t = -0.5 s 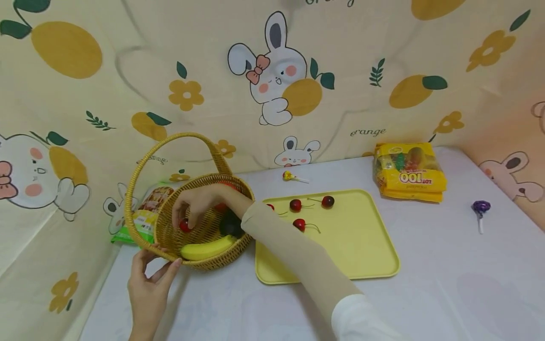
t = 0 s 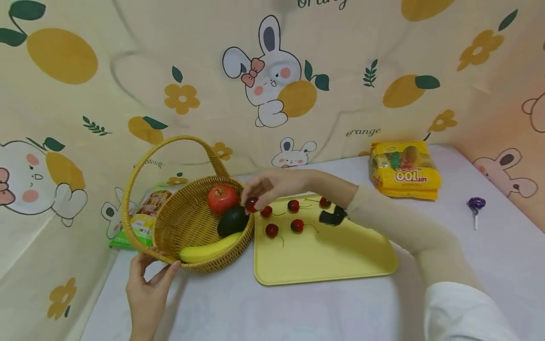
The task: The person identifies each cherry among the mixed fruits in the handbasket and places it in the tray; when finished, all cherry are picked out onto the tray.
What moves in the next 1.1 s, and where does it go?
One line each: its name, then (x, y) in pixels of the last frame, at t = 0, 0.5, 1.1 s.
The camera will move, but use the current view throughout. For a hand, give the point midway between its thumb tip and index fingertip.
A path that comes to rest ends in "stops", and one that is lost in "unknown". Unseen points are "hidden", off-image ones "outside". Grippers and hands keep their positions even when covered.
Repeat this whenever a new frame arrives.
red cherry: (251, 205) (328, 212) (328, 218)
right hand: (254, 207) (327, 217) (330, 219)

